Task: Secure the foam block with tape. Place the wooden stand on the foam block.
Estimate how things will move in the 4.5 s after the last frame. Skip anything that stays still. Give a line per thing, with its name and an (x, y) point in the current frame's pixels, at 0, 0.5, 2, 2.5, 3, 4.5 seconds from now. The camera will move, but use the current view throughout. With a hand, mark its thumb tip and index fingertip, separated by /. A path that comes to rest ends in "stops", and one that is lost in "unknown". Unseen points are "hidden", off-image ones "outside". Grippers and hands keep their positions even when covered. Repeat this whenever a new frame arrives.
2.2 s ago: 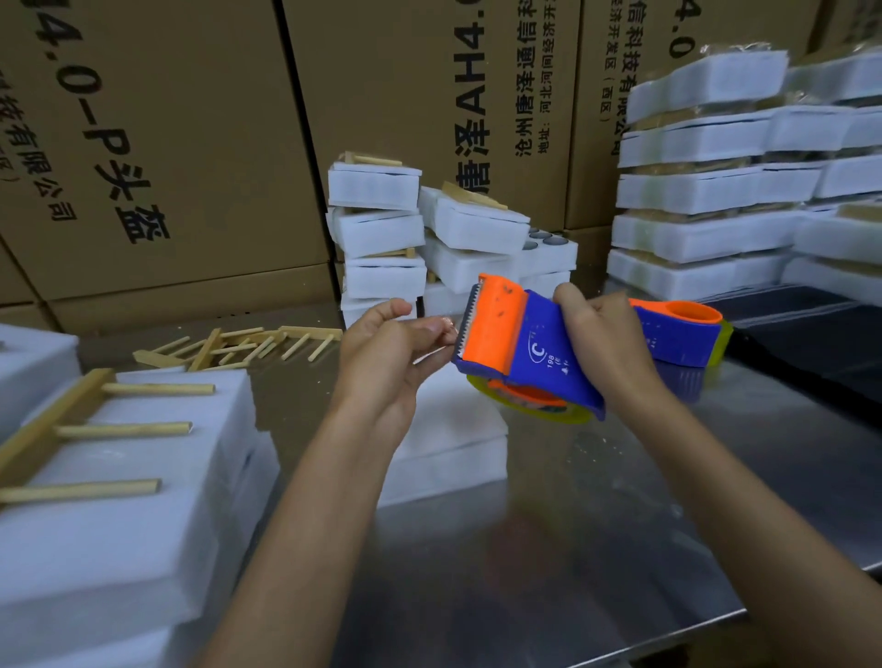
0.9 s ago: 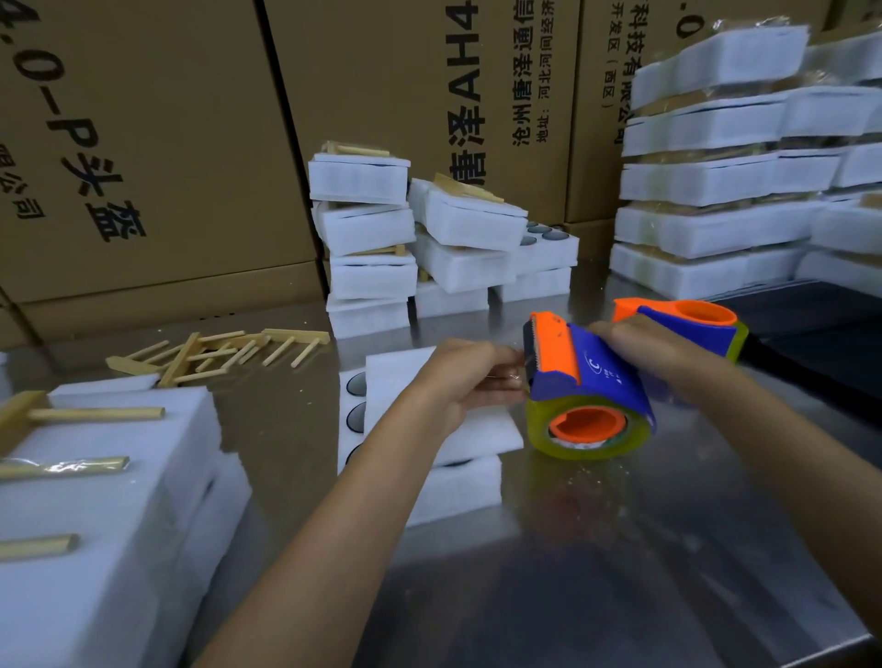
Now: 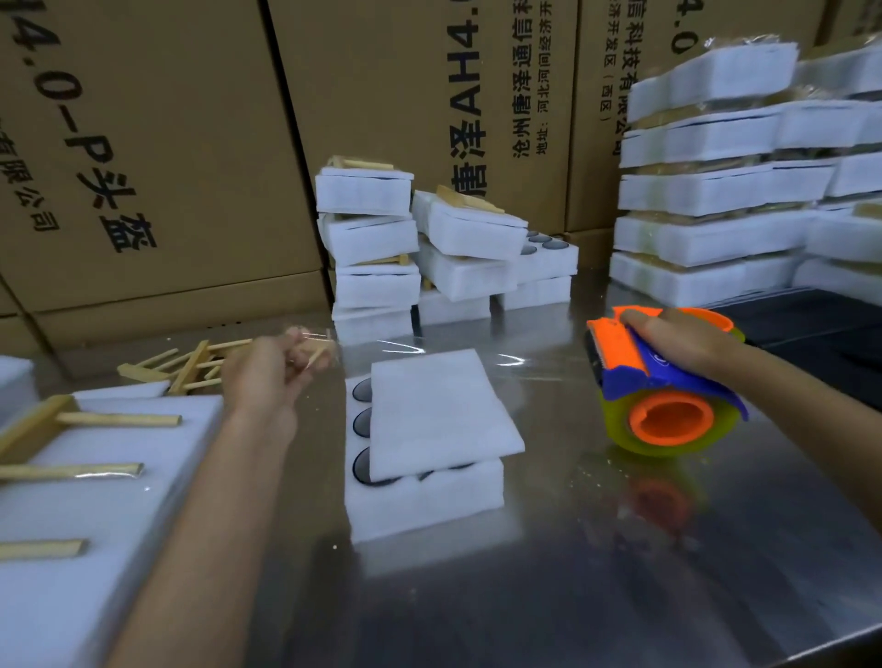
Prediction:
blue and orange tape dispenser: (661, 386) (670, 383) hidden hidden (566, 392) (566, 392)
three-peg wooden stand: (198, 369) (198, 369) (198, 369) (173, 365) (331, 321) (399, 388)
left hand: (302, 338)/(303, 339) (351, 357)/(344, 342) unknown
right hand: (624, 316)/(622, 339) (636, 307)/(643, 341) unknown

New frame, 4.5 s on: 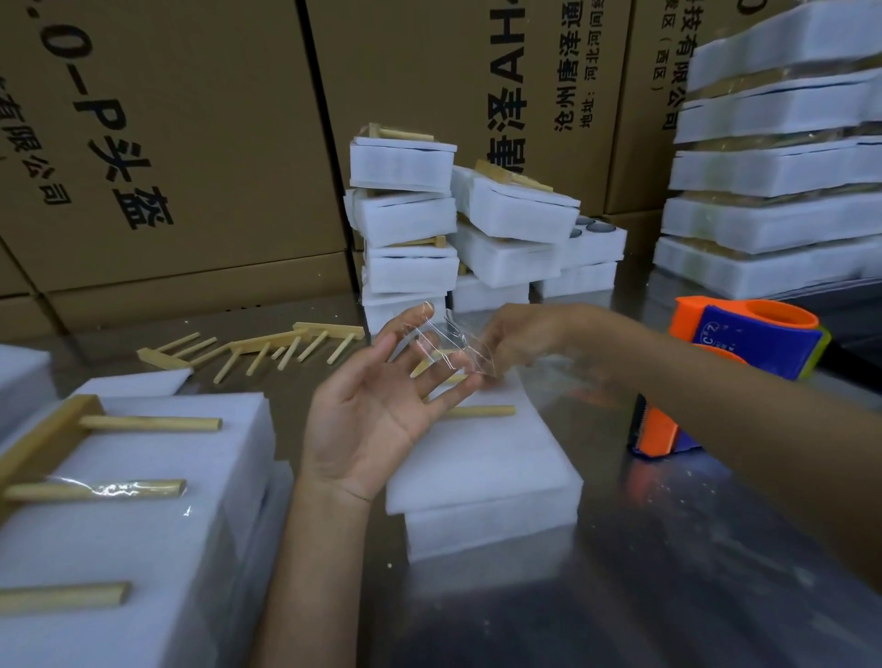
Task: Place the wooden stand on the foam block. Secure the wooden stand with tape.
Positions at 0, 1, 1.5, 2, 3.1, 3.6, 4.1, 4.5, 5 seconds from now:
blue and orange tape dispenser: (675, 410) (698, 409) (706, 362) (672, 366) (673, 380) (656, 390) (632, 402) (670, 372) (703, 390)
three-peg wooden stand: (455, 386) (469, 411) stops
left hand: (407, 337)/(440, 313) (375, 345)/(376, 343) (329, 345)/(331, 347) (338, 425)/(335, 441) (563, 364)/(550, 405) (558, 377)/(557, 391) (564, 349)/(555, 363) (551, 350)/(556, 361) (560, 367)/(572, 387)
right hand: (484, 374)/(475, 378) (691, 356)/(718, 411) (690, 297)/(711, 328) (605, 294)/(633, 319) (600, 318)/(626, 325) (593, 331)/(616, 333) (573, 351)/(600, 350) (666, 307)/(685, 330) (619, 347)/(632, 318)

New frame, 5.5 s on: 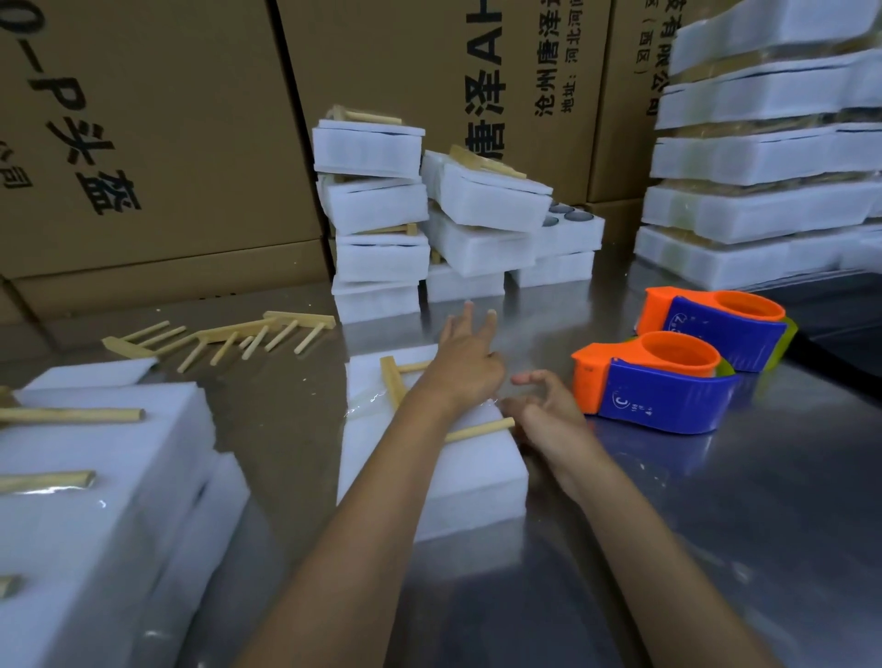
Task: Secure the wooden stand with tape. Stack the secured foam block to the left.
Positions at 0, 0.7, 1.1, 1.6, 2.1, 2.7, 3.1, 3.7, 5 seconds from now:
white foam block: (448, 471) (433, 466) (442, 459) (433, 425) (450, 410) (436, 398) (445, 382) (464, 333) (463, 340)
thin white foam sheet: (434, 430) (429, 420) (439, 414) (426, 383) (446, 367) (435, 357) (443, 348) (463, 309) (463, 315)
three-peg wooden stand: (413, 404) (428, 403) (437, 395) (424, 359) (443, 345) (433, 336) (447, 332) (464, 297) (460, 300)
left hand: (492, 356)/(493, 313) (373, 389)/(386, 385) (381, 380)/(363, 347) (362, 370)/(339, 326) (393, 366)/(410, 365) (398, 361)/(393, 352) (431, 382)/(398, 367) (455, 331)/(416, 344) (390, 358)/(391, 343)
right hand: (499, 402)/(511, 381) (493, 392)/(498, 365) (497, 401)/(494, 409) (499, 357)/(463, 362) (493, 371)/(478, 356) (479, 380)/(479, 358) (482, 365)/(491, 341) (459, 387)/(473, 365) (555, 249)/(547, 224)

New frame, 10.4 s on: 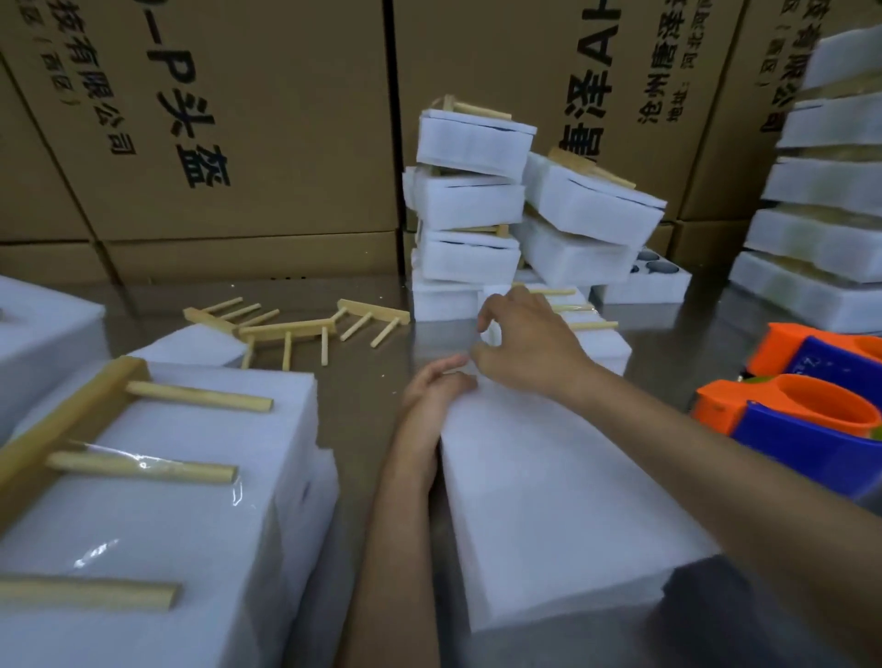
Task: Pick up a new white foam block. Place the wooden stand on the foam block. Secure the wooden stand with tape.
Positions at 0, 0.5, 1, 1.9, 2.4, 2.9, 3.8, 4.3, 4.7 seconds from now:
blue and orange tape dispenser: (797, 434) (797, 434) (797, 434) (797, 434) (851, 432) outside (821, 418) (785, 432) (733, 430)
thin white foam sheet: (558, 489) (546, 464) stops
three-peg wooden stand: (288, 339) (284, 335) (399, 306) (543, 454) stops
right hand: (476, 346)/(484, 327) (317, 346)/(321, 341) (438, 274)/(421, 279) (616, 350)/(605, 346) outside outside (802, 301)/(787, 350) (702, 332)/(733, 369) (650, 341)/(676, 368)

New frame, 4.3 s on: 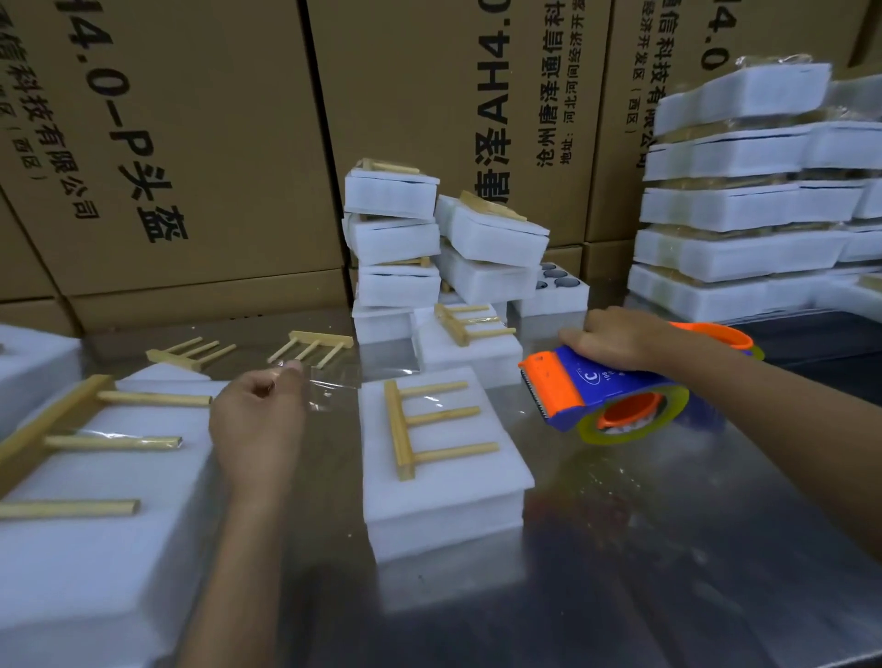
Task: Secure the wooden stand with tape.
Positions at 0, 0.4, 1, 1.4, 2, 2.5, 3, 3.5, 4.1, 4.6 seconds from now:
blue and orange tape dispenser: (604, 393) (579, 398) (572, 407) (617, 402) (665, 402) (656, 405) (606, 427) (613, 404) (659, 402) (659, 402)
left hand: (288, 364)/(302, 387) (316, 445)/(313, 448) (426, 347)/(437, 321) (473, 383)/(467, 360) (468, 366)/(462, 351) (544, 383)/(542, 408) (539, 376)/(536, 398) (538, 368)/(541, 385) (537, 380)/(550, 395) (520, 380)/(522, 370)
right hand: (554, 328)/(581, 354) (524, 339)/(549, 359) (518, 346)/(540, 359) (565, 339)/(585, 365) (604, 341)/(629, 363) (589, 345)/(612, 355) (560, 380)/(584, 375) (593, 345)/(622, 368) (564, 384)/(566, 333) (512, 434)/(514, 419)

